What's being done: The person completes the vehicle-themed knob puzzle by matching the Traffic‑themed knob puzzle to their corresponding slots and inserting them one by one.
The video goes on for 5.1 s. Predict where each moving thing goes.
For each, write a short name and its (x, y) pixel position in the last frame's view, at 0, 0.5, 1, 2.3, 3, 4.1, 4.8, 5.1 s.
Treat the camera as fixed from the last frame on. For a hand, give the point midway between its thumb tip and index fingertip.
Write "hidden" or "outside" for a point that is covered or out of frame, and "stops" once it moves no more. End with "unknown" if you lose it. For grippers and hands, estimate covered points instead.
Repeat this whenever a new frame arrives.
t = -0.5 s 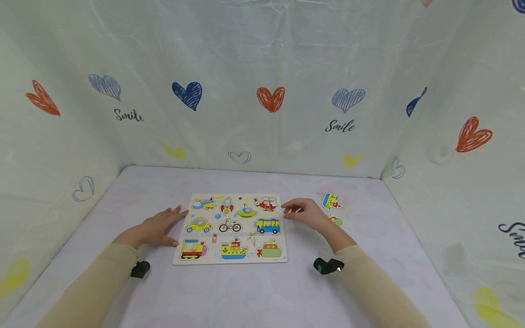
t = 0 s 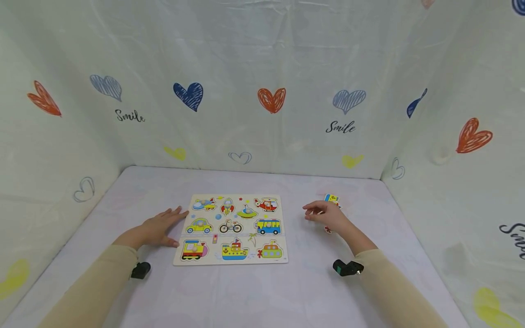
yellow and blue ship puzzle piece: (331, 200) (331, 200) (331, 202) (330, 202) (328, 202) (298, 212) (274, 223) (264, 229)
right hand: (304, 214) (319, 210) (328, 206) (332, 204) (329, 203) (297, 211) (274, 223) (264, 229)

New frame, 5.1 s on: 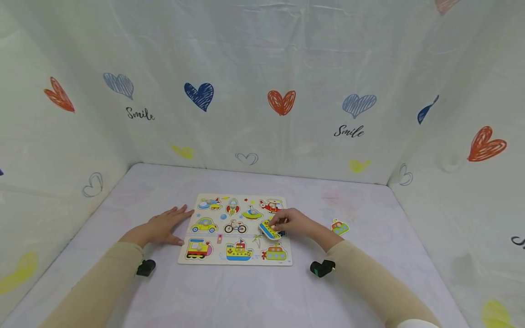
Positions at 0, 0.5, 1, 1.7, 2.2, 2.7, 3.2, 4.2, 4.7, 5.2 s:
yellow and blue ship puzzle piece: (270, 231) (255, 236) (244, 247) (239, 251) stops
right hand: (269, 230) (253, 236) (241, 247) (235, 254) (233, 252) (233, 253) (232, 253) (249, 242) (282, 236) (304, 237)

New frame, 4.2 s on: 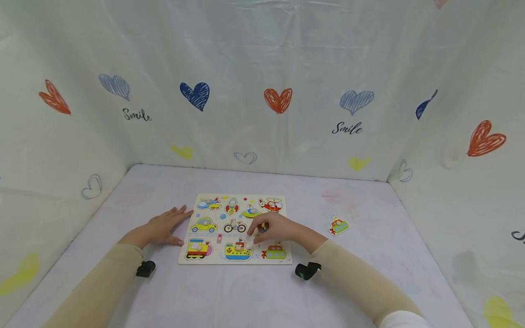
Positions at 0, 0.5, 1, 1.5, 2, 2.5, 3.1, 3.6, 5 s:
green submarine puzzle piece: (339, 226) (339, 226) (339, 226) (339, 226) (339, 225) (338, 227) (338, 226) (335, 228) (292, 246)
right hand: (247, 241) (281, 235) (303, 236) (328, 228) (339, 225) (338, 224) (337, 225) (335, 225) (291, 244)

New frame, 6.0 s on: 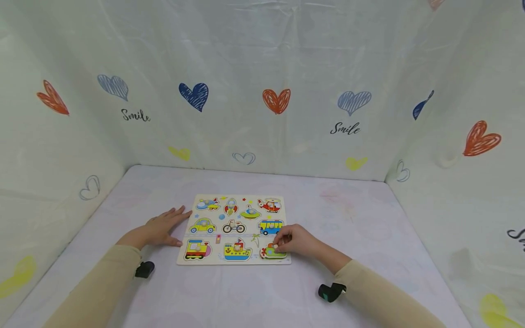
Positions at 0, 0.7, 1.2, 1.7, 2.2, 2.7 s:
right hand: (271, 251) (270, 253) (270, 253) (270, 253) (278, 247) (293, 235)

